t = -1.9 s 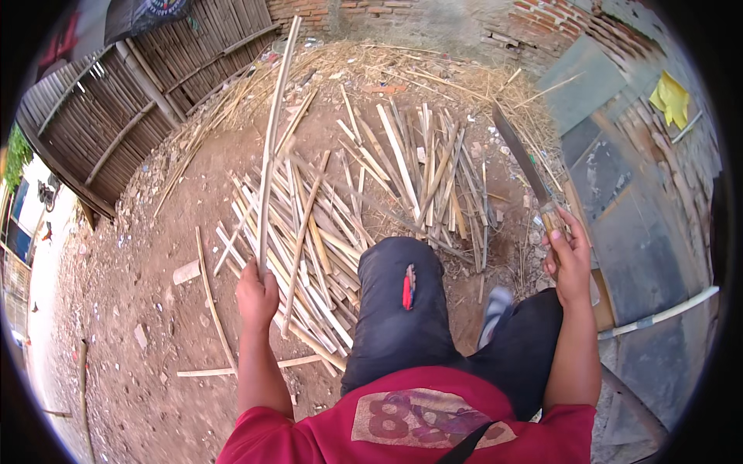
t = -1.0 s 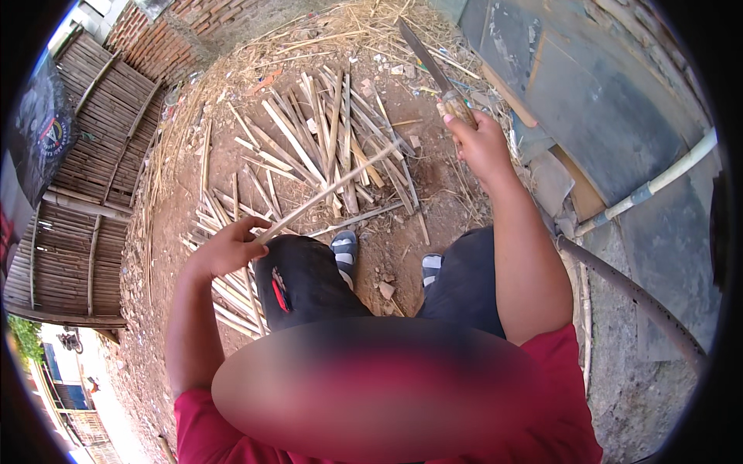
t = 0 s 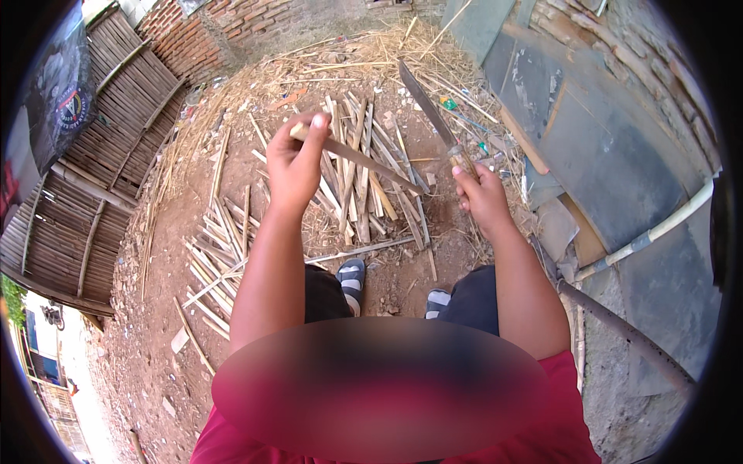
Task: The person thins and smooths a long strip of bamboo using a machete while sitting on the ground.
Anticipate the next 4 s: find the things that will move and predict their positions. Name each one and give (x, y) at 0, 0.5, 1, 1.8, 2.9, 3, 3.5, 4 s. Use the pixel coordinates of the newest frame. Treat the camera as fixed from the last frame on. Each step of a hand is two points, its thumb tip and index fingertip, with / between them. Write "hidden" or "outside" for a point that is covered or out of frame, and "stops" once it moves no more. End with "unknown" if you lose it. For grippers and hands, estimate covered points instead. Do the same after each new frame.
machete with wooden handle: (442, 126) (416, 155) (409, 160) (400, 169) (389, 204) (396, 202) (377, 197) (384, 186)
long flat bamboo strip: (358, 158) (329, 140) (328, 157) (345, 169) (342, 177) stops
left hand: (320, 123)/(323, 117) (274, 85)/(290, 83) (269, 86)/(304, 88) (268, 98)/(286, 119) (251, 104)/(265, 122) (244, 105)/(258, 121) (245, 113)/(259, 127) (254, 109)/(269, 123)
right hand: (454, 170)/(453, 174) (434, 198)/(445, 194) (408, 213)/(419, 210) (402, 232)/(412, 224) (393, 251)/(401, 243) (402, 247)/(409, 240) (392, 245)/(399, 234) (398, 237)/(405, 228)

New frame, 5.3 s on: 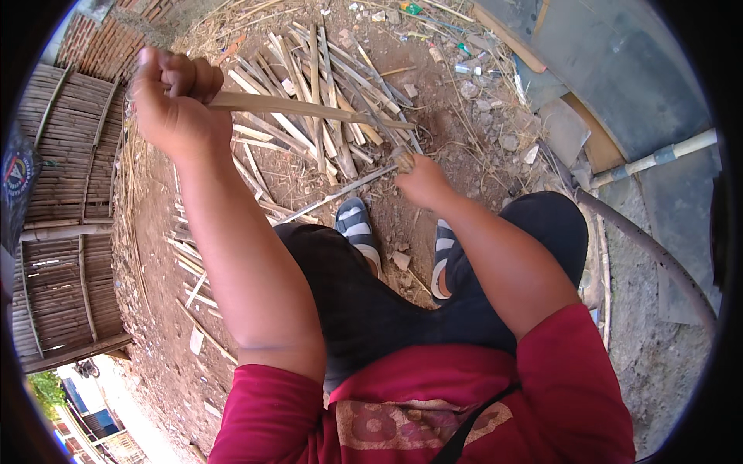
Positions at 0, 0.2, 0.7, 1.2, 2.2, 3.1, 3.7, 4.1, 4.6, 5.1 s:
machete with wooden handle: (383, 130) (373, 83) (367, 93) (363, 84) (354, 103) (371, 78) (392, 68) (368, 85) (379, 72) (375, 72)
long flat bamboo strip: (302, 108) (297, 104) (295, 106) (296, 104) (300, 108) (303, 84) (320, 91) (305, 99) stops
left hand: (147, 51)/(171, 68) (145, 50)/(170, 63) (137, 64)/(164, 75) (145, 53)/(167, 68) (129, 100)/(152, 76) (89, 61)/outside (110, 62)/(207, 10) (136, 63)/(195, 55) (147, 50)/(206, 54) (154, 46)/(211, 51)
right hand: (397, 175)/(404, 166) (391, 153)/(398, 143) (387, 159)/(395, 148) (385, 158)/(394, 146) (382, 174)/(390, 161) (390, 149)/(395, 143) (408, 140)/(412, 127) (400, 150)/(407, 141) (409, 146)/(413, 136) (403, 144)/(405, 130)

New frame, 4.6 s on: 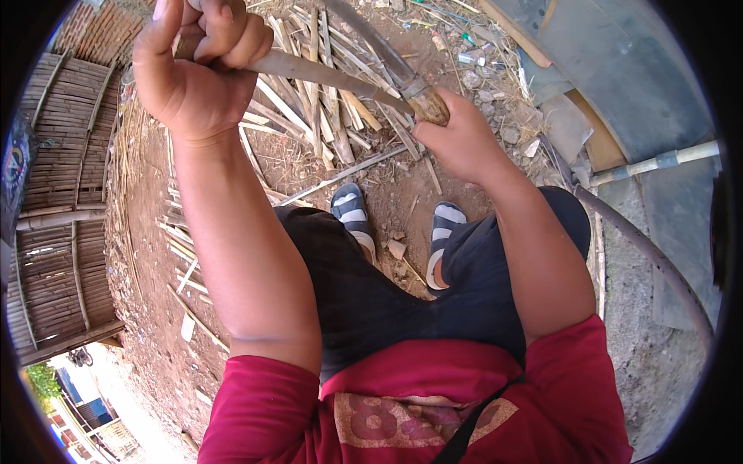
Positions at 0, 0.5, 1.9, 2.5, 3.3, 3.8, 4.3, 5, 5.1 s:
machete with wooden handle: (387, 56) (383, 55) (356, 73) (370, 79) (361, 79) (363, 80) (365, 81) (378, 92) (365, 82)
right hand: (414, 132)/(418, 123) (408, 130)/(411, 117) (403, 142)/(403, 128) (411, 145)/(412, 137) (410, 147)/(411, 132) (411, 148)/(411, 140) (410, 148)/(410, 141) (418, 146)/(422, 142) (413, 145)/(413, 140)

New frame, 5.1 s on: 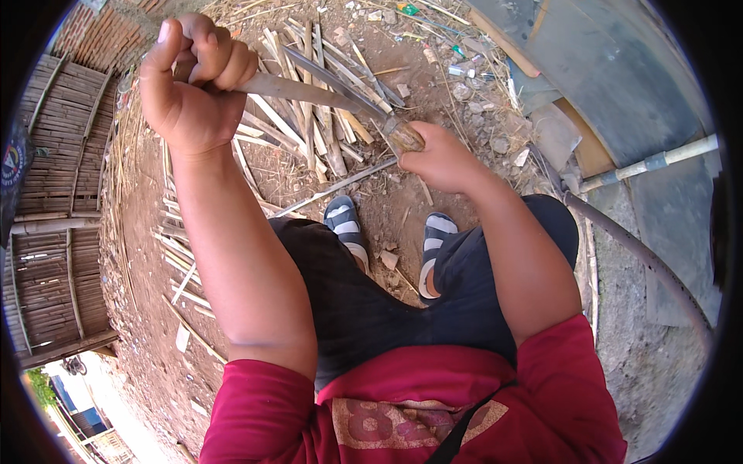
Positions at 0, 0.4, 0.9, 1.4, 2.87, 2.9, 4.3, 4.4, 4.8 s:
machete with wooden handle: (358, 97) (369, 108) (359, 100) (347, 95) (387, 93) (387, 90) (505, 73) (514, 82) (508, 66)
long flat bamboo strip: (304, 93) (303, 93) (299, 93) (300, 89) (234, 124) (221, 128) (325, 105) stops
right hand: (403, 158)/(404, 154) (407, 158)/(410, 152) (399, 162)/(401, 150) (392, 163)/(393, 147) (406, 148)/(409, 146) (405, 146)/(408, 144) (514, 118)/(515, 117) (520, 121)/(521, 122) (513, 104)/(517, 107)

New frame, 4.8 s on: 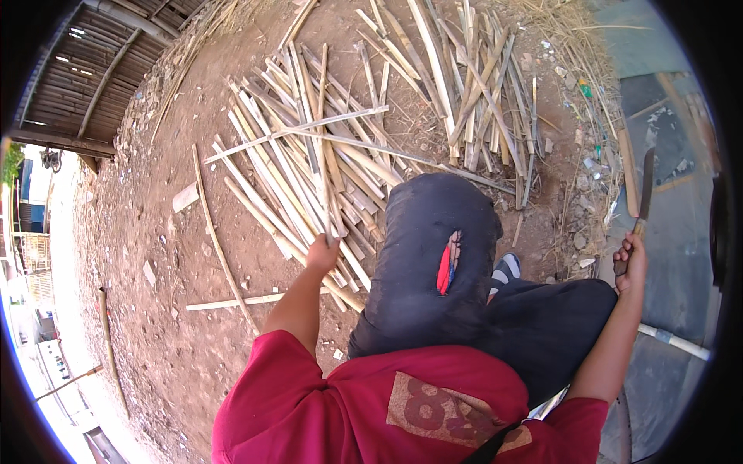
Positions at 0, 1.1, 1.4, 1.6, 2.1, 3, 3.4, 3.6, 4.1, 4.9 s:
machete with wooden handle: (644, 209) (647, 203) (647, 211) (647, 211) (676, 236) (601, 302) (656, 268) (683, 246) (645, 188) (607, 155)
long tan bamboo strip with node: (322, 148) (287, 161) (267, 136) (315, 161) (303, 137) (334, 39) (499, 69) (514, 143) (524, 125) (544, 95)
thin pale bamboo sliver: (295, 130) (271, 134) (247, 116) (294, 138) (309, 122) (397, 129) stops
left hand: (337, 239)/(327, 243) (309, 269)/(314, 271) (301, 246)/(308, 245) (321, 253)/(328, 255) (307, 248)/(314, 247) (278, 190)/(288, 193) (433, 176)/(422, 162) (451, 198)/(454, 167) (567, 93)/(536, 50) unknown
right hand: (630, 232)/(630, 235) (632, 225)/(632, 231) (632, 232)/(632, 239) (632, 232)/(632, 240) (655, 254)/(654, 254) (579, 330)/(579, 327) (630, 304)/(630, 300) (658, 280)/(657, 275) (625, 238)/(621, 230) (597, 221)/(592, 211)

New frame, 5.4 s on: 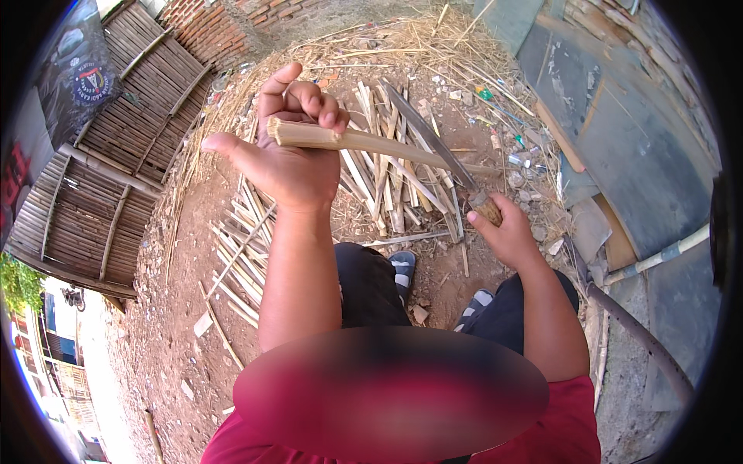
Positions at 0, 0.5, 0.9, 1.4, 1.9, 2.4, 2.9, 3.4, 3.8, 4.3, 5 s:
machete with wooden handle: (445, 157) (455, 141) (487, 127) (494, 125) (529, 115) (537, 111) (540, 85) hidden outside hidden outside
long tan bamboo strip with node: (383, 146) (396, 103) (458, 88) (473, 96) (463, 77) (473, 66) (436, 88) (460, 83) (482, 98) (482, 111) (458, 76)
left hand: (201, 143)/(297, 67) (293, 75)/(338, 38) (397, 53)/(402, 23) (458, 57)/(416, 38) outside outside (488, 57)/(464, 85) (529, 64)/(483, 65) (557, 78)/(516, 72) (526, 137)/(506, 127) (470, 103)/(475, 118)
right hand: (471, 215)/(480, 200) (478, 213)/(482, 202) (498, 205)/(497, 196) (504, 205)/(502, 193) (528, 194)/(524, 189) (533, 196)/(532, 184) (554, 210)/(567, 188) (698, 167)/(679, 115) (676, 141)/(661, 80) (697, 142)/(681, 83) (676, 139)/(683, 86)

